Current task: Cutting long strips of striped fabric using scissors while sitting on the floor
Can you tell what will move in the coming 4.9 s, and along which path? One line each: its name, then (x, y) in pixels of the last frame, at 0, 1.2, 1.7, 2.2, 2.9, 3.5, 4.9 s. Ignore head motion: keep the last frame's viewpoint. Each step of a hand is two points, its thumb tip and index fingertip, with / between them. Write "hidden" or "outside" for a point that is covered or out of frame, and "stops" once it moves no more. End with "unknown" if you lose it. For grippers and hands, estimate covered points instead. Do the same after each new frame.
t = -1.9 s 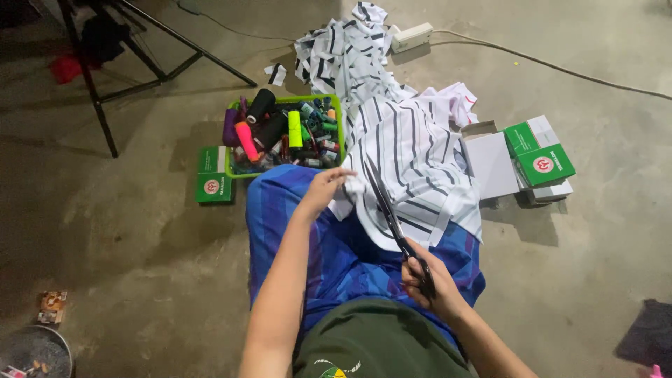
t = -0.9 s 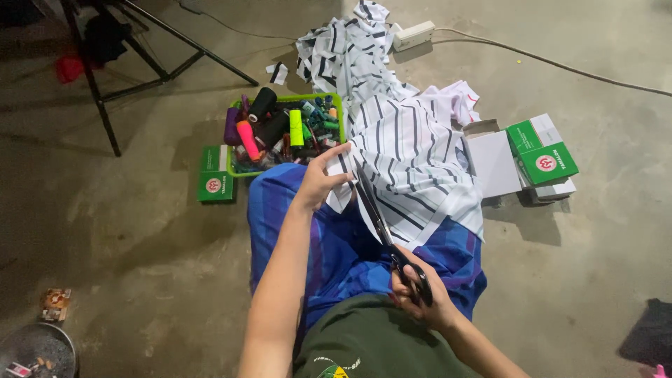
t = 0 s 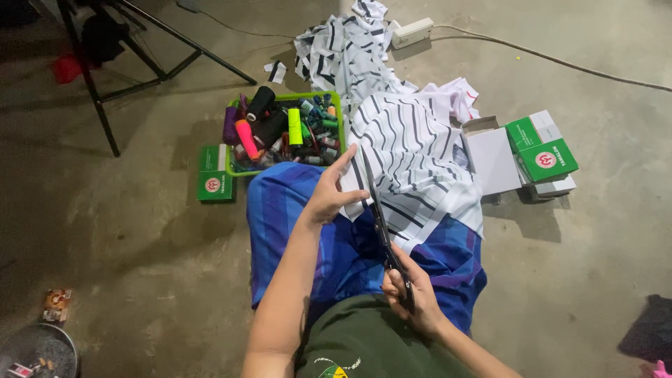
left hand: (368, 194)/(356, 147) (355, 170)/(354, 145) (364, 193)/(353, 139) (366, 195)/(354, 143) (363, 192)/(354, 138) (364, 191)/(357, 142) (362, 180)/(358, 141)

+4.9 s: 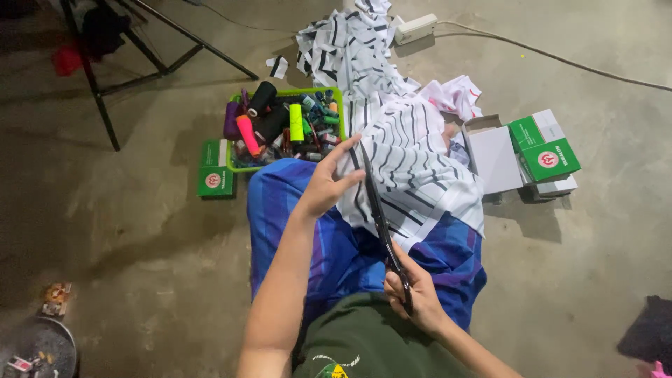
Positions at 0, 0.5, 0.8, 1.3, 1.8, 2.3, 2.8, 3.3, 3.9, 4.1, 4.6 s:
large black-handled scissors: (383, 233) (382, 234) (384, 232) (382, 234) (383, 233) (381, 235) (382, 236) (380, 235) (378, 233) (379, 238) (406, 253)
white fabric with black stripes: (411, 171) (406, 173) (407, 172) (408, 173) (408, 174) (406, 174) (407, 175) (407, 175) (406, 173) (405, 175) (401, 185)
left hand: (364, 176)/(361, 137) (356, 178)/(346, 125) (363, 188)/(351, 126) (365, 188)/(355, 130) (354, 161)/(358, 136) (352, 165)/(348, 126) (361, 185)/(350, 127) (362, 188)/(351, 131) (361, 188)/(350, 132) (353, 184)/(346, 134) (329, 175)/(327, 149)
right hand: (388, 276)/(391, 238) (394, 277)/(389, 237) (396, 277)/(387, 236) (388, 276)/(389, 236) (390, 277)/(391, 237) (393, 276)/(388, 240) (395, 279)/(387, 239) (390, 276)/(385, 236) (381, 277)/(383, 237) (387, 275)/(386, 236) (420, 287)/(409, 248)

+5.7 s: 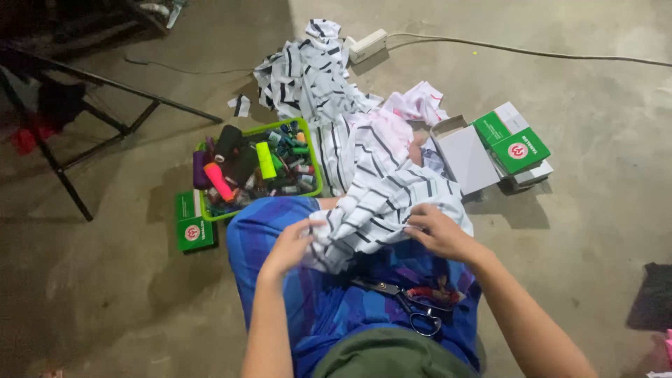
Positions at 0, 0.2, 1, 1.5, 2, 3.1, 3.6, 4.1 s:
large black-handled scissors: (397, 292) (397, 292) (397, 292) (397, 292) (397, 292) (397, 292) (397, 292) (383, 281)
white fabric with black stripes: (385, 202) (380, 198) (381, 175) (380, 175) (378, 175) (368, 168) (379, 178) (377, 179)
left hand: (312, 241)/(325, 224) (312, 238)/(329, 229) (320, 222)/(331, 214) (319, 222)/(330, 213) (331, 219)/(339, 206) (306, 162)/(319, 152) (322, 223)/(340, 222) (313, 225)/(325, 215)
right hand: (407, 231)/(407, 230) (430, 207)/(434, 204) (456, 230)/(463, 221) (406, 220)/(404, 197) (398, 202)/(394, 167) (388, 168)/(391, 156) (388, 264)/(387, 244) (371, 285)/(381, 275)

